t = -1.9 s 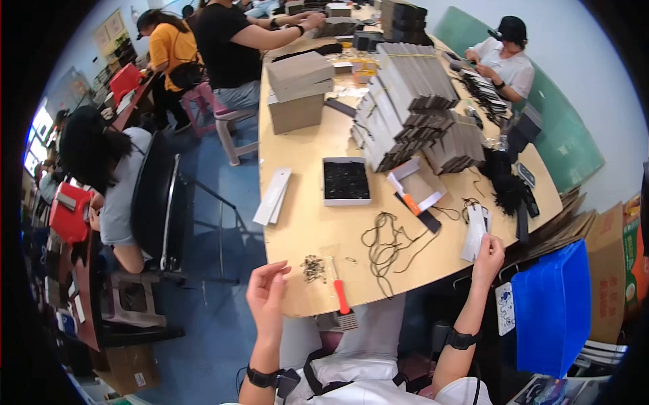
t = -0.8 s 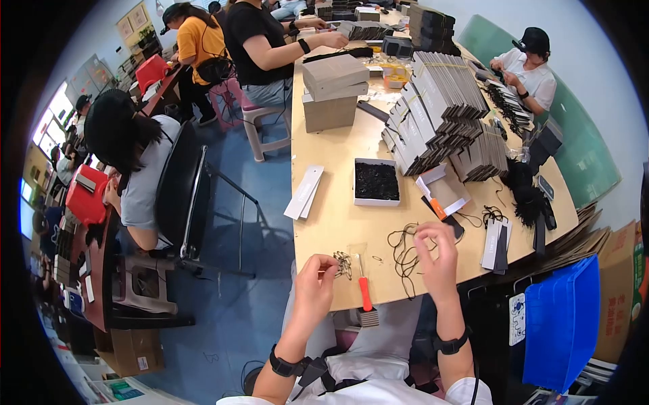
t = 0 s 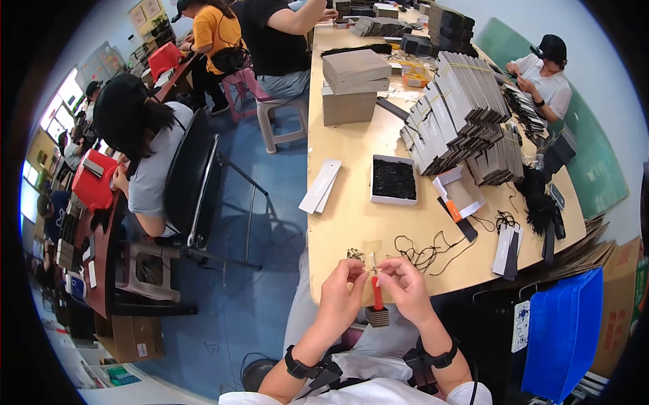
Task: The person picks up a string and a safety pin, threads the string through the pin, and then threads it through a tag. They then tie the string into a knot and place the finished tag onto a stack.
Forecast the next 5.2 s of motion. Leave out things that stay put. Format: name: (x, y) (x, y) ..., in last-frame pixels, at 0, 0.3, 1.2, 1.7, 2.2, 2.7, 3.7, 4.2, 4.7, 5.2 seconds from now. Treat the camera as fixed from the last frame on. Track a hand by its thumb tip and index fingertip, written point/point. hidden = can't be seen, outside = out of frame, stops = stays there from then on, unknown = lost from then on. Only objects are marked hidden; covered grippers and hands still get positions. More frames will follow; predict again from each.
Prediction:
black string: (389, 275) (385, 276) (384, 276) (374, 269) (374, 250) (407, 268) (401, 298) (399, 305) (394, 299) (392, 313)
small safety pin: (368, 271) (372, 274) (372, 275) (356, 258) (313, 244) (359, 272) hidden hidden hidden hidden
left hand: (365, 274)/(360, 266) (369, 277)/(364, 268) (368, 278)/(367, 270) (353, 258)/(352, 256) (307, 245)/(308, 246) (348, 275)/(348, 273) (385, 298)/(387, 294) (384, 297)/(385, 291) (387, 304)/(389, 300) (389, 312)/(390, 311)
right hand: (380, 277)/(379, 267) (379, 275)/(379, 271) (381, 276)/(379, 273) (383, 271)/(378, 268) (422, 262)/(412, 256) (412, 266)/(410, 261) (403, 299)/(402, 296) (402, 296)/(401, 292) (392, 306)/(400, 306) (397, 308)/(397, 305)

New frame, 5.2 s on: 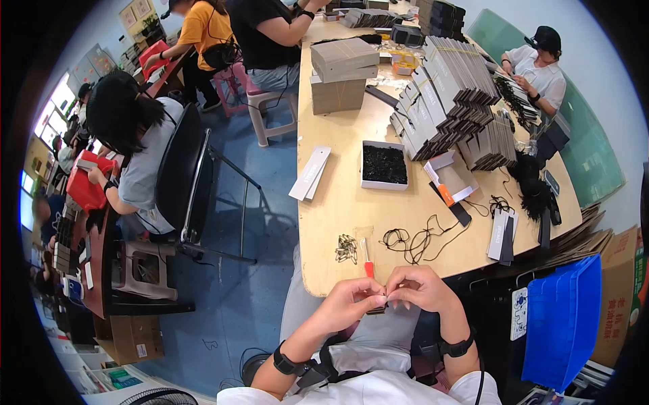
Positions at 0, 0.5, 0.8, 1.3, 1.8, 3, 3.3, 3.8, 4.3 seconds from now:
black string: (385, 299) (389, 296) (397, 290) (390, 281) (385, 283) (381, 288) (381, 289) (382, 279) (389, 286)
left hand: (382, 298)/(383, 297) (390, 294)/(389, 294) (393, 289)/(392, 293) (388, 286)/(391, 283) (395, 290)/(395, 283) (383, 298)/(385, 294) (384, 296)/(386, 290) (385, 281)/(382, 276) (381, 286)/(386, 280)
right hand: (390, 293)/(390, 290) (391, 294)/(392, 292) (399, 289)/(402, 286) (404, 281)/(409, 280) (404, 289)/(407, 285) (394, 290)/(398, 286) (396, 295)/(394, 289) (397, 281)/(395, 277) (397, 284)/(394, 282)

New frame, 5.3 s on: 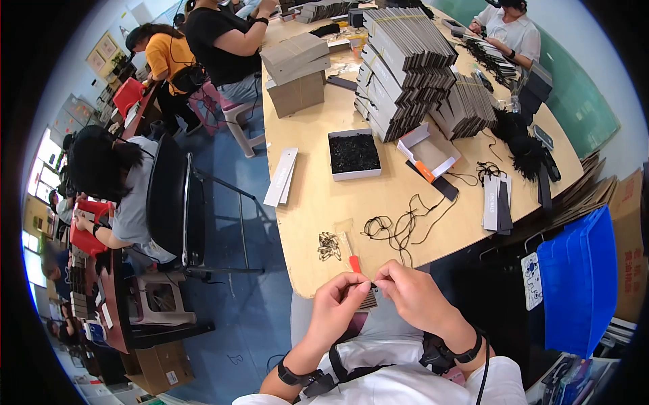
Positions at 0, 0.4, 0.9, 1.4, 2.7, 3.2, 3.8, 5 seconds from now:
black string: (372, 286) (364, 286) (364, 280) (366, 276) (368, 285) (378, 305) (370, 322) (383, 303)
left hand: (368, 284)/(369, 279) (358, 283)/(364, 288) (356, 277)/(361, 283) (357, 274)/(363, 273) (360, 287)/(360, 282) (354, 304)/(355, 295) (337, 319)/(334, 316) (358, 318)/(366, 314)
right hand: (380, 283)/(385, 280) (374, 287)/(375, 282) (376, 280)/(371, 267) (375, 276)/(371, 265) (377, 288)/(377, 279) (394, 310)/(393, 303) (402, 325)/(402, 322) (397, 304)/(396, 302)

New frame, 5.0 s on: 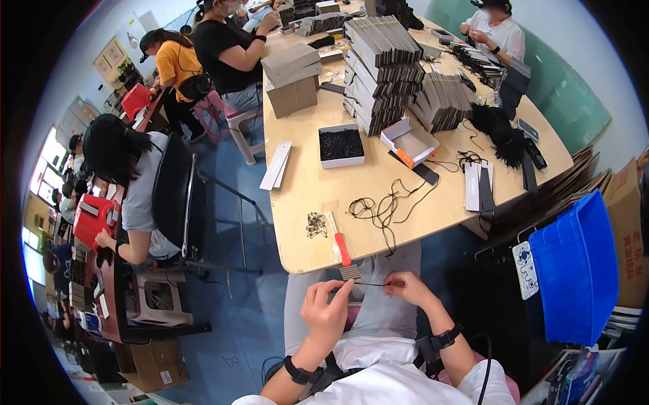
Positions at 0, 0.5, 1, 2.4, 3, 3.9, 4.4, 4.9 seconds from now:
black string: (370, 285) (373, 295) (372, 298) (373, 278) (374, 236) (355, 200) stops
small safety pin: hidden hidden hidden hidden hidden hidden (308, 223) (336, 226)
left hand: (343, 291)/(349, 285) (355, 296)/(350, 295) (355, 300)/(353, 298) (362, 261)/(360, 254) (352, 231)/(351, 224) (304, 231)/(302, 227) (305, 226)/(300, 223) (330, 229)/(329, 225)
right hand: (386, 289)/(385, 287) (387, 299)/(388, 298) (390, 297)/(386, 295) (377, 297)/(375, 276) (411, 270)/(405, 238) (379, 229)/(382, 225) (354, 224)/(356, 219) (345, 225)/(343, 213)

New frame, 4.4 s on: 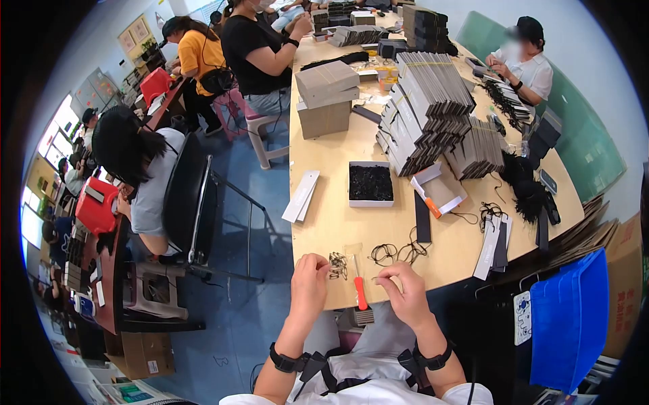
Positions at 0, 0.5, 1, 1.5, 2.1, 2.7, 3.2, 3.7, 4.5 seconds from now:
black string: (406, 257) (401, 256) (399, 258) (396, 258) (369, 258) (390, 293) (386, 316) (376, 311) (378, 314)
small safety pin: (331, 265) (360, 276) (363, 277) (362, 277) (324, 255) (372, 301) hidden hidden hidden
left hand: (328, 268)/(323, 264) (354, 279)/(354, 275) (359, 282)/(357, 279) (358, 278)/(359, 276) (321, 257)/(321, 258) (367, 304)/(365, 300) (372, 300)/(374, 297) (376, 311)/(377, 306) (378, 312)/(376, 311)
right hand: (380, 279)/(382, 275) (370, 277)/(369, 265) (369, 277)/(370, 272) (372, 276)/(372, 274) (414, 261)/(411, 259) (396, 269)/(399, 271) (394, 330)/(396, 328) (384, 305)/(387, 302) (381, 312)/(384, 305)

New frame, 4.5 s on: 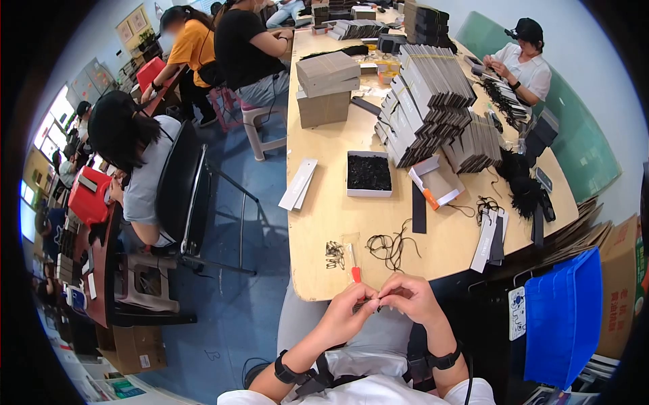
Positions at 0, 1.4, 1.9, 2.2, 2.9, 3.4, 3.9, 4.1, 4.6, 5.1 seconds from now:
black string: (377, 304) (374, 298) (374, 307) (373, 304) (368, 290) (375, 287) (376, 291) stops
left hand: (377, 302)/(375, 301) (380, 303)/(379, 296) (371, 307)/(374, 307) (369, 304)/(372, 304) (374, 294)/(371, 288) (370, 287)/(367, 283) (367, 292)/(370, 288) (369, 296)/(369, 292) (369, 293)/(371, 292) (372, 291)/(373, 291)
right hand: (380, 302)/(383, 295) (385, 295)/(387, 296) (380, 300)/(383, 300) (382, 303)/(382, 296) (380, 295)/(381, 288) (382, 287)/(387, 283) (384, 290)/(387, 287) (380, 291)/(385, 287) (384, 294)/(380, 286) (386, 292)/(386, 288)

